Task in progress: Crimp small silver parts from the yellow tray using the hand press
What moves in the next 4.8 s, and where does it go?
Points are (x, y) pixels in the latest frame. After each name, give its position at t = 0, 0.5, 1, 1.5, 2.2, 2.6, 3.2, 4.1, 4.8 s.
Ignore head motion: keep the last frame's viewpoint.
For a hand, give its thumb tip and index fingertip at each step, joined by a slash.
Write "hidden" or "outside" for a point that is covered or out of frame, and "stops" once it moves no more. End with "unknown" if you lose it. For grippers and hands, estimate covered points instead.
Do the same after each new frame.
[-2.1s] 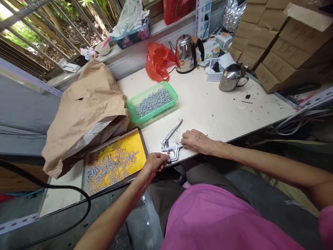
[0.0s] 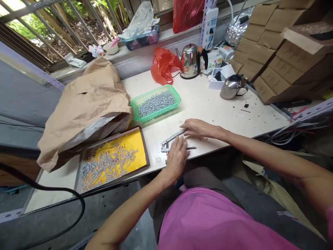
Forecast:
silver hand press pliers: (172, 143) (171, 153) (169, 148) (171, 152) (170, 150) (172, 149) (171, 149) (180, 145) (182, 144)
left hand: (187, 151)/(188, 142) (196, 158)/(193, 147) (199, 163)/(194, 149) (134, 154)/(136, 154) (166, 155)/(165, 160) (169, 156)/(167, 162) (172, 157)/(165, 164) (180, 152)/(180, 138) (184, 147)/(181, 145)
right hand: (184, 136)/(181, 130) (167, 150)/(167, 150) (150, 158)/(152, 159) (159, 120)/(154, 116) (181, 150)/(179, 149) (184, 149)/(180, 149) (184, 152)/(174, 132) (184, 150)/(175, 136) (186, 144)/(187, 145)

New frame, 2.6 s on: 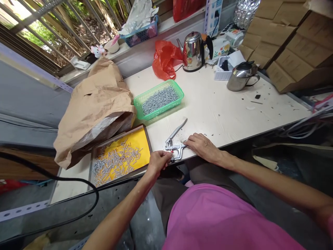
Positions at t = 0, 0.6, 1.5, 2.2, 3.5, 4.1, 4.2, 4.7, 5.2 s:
silver hand press pliers: (176, 146) (175, 146) (184, 142) (187, 141) (170, 146) (172, 150) (172, 147) (179, 145) (179, 144)
small silver part: hidden hidden hidden hidden hidden hidden (150, 149) (173, 151) (174, 151)
left hand: (174, 153)/(171, 159) (177, 154)/(170, 161) (184, 148)/(184, 135) (189, 143)/(186, 141) (141, 156)/(143, 153) (140, 151)/(143, 153) (151, 152)/(152, 153) (173, 151)/(173, 155) (176, 152)/(175, 156)
right hand: (189, 146)/(185, 145) (189, 149)/(178, 129) (189, 147)/(179, 133) (190, 140)/(192, 142) (163, 159)/(166, 159) (167, 134)/(165, 132) (179, 148)/(179, 145) (192, 143)/(194, 144) (193, 142)/(195, 145)

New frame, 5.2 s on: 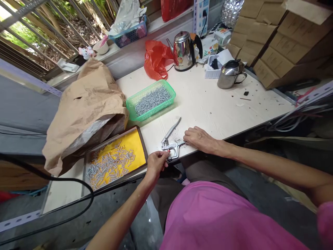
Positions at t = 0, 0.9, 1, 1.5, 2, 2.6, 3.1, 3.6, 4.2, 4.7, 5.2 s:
silver hand press pliers: (173, 144) (172, 144) (172, 144) (175, 142) (181, 136) (176, 139) (170, 149) (171, 152) (170, 150) (172, 147) (173, 146)
left hand: (170, 152)/(169, 156) (171, 153)/(169, 157) (171, 153)/(169, 157) (175, 146)/(172, 140) (182, 142)/(180, 135) (184, 144)/(184, 134) (200, 156)/(196, 144) (179, 168)/(182, 161) (131, 156)/(133, 159) (165, 155)/(165, 158) (170, 154)/(166, 159)
right hand: (186, 141)/(189, 144) (184, 147)/(174, 127) (184, 146)/(175, 129) (183, 143)/(181, 133) (187, 139)/(186, 133) (185, 139)/(185, 132) (171, 137)/(169, 137) (153, 141)/(155, 142) (173, 138)/(172, 138) (186, 147)/(184, 146) (186, 146)/(185, 147)

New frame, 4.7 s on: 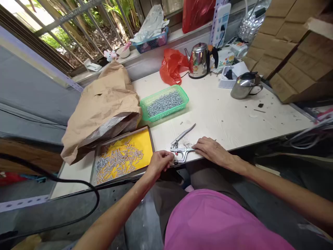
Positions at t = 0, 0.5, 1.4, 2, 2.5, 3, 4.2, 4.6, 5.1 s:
silver hand press pliers: (181, 149) (182, 149) (181, 148) (180, 147) (182, 146) (188, 143) (181, 149) stops
left hand: (175, 156)/(173, 159) (178, 156)/(174, 161) (179, 157)/(175, 161) (178, 157)/(174, 162) (180, 152)/(180, 146) (188, 150)/(188, 139) (181, 153)/(177, 140) (174, 152)/(174, 141) (175, 157)/(174, 159)
right hand: (196, 151)/(193, 150) (195, 150)/(194, 151) (195, 150)/(195, 151) (195, 152)/(187, 133) (192, 150)/(191, 141) (193, 149)/(191, 140) (168, 116)/(170, 117) (169, 113)/(168, 115) (180, 132)/(180, 133)

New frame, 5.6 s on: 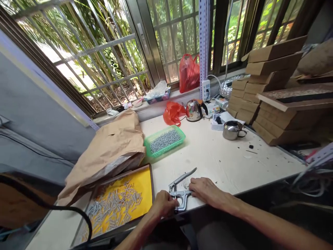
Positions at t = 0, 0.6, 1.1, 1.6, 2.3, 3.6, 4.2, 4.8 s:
silver hand press pliers: (181, 192) (186, 193) (185, 195) (186, 194) (187, 194) (184, 187) (181, 183) (181, 182)
left hand: (178, 201)/(173, 211) (153, 151)/(154, 155) unknown
right hand: (194, 193)/(193, 194) (199, 192)/(200, 195) (197, 192)/(199, 195) (197, 192)/(200, 195) (198, 193)/(199, 195) (196, 185)/(197, 187) (186, 193)/(180, 187) (178, 196)/(174, 190)

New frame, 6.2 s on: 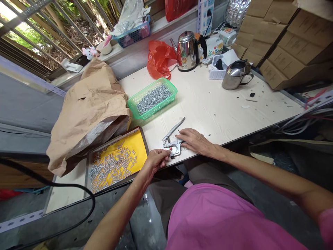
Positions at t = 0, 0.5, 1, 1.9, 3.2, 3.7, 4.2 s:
silver hand press pliers: (173, 143) (174, 144) (174, 144) (174, 145) (183, 139) (174, 140) (170, 149)
left hand: (172, 151)/(169, 155) (172, 152)/(170, 155) (174, 152)/(170, 157) (175, 153)/(171, 158) (184, 143)/(184, 137) (187, 148)/(187, 137) (201, 162)/(197, 148)
right hand: (182, 144)/(177, 138) (183, 141)/(180, 141) (183, 141)/(181, 142) (185, 145)/(177, 129) (187, 140)/(188, 137) (185, 135)/(184, 129) (170, 146)/(170, 146)

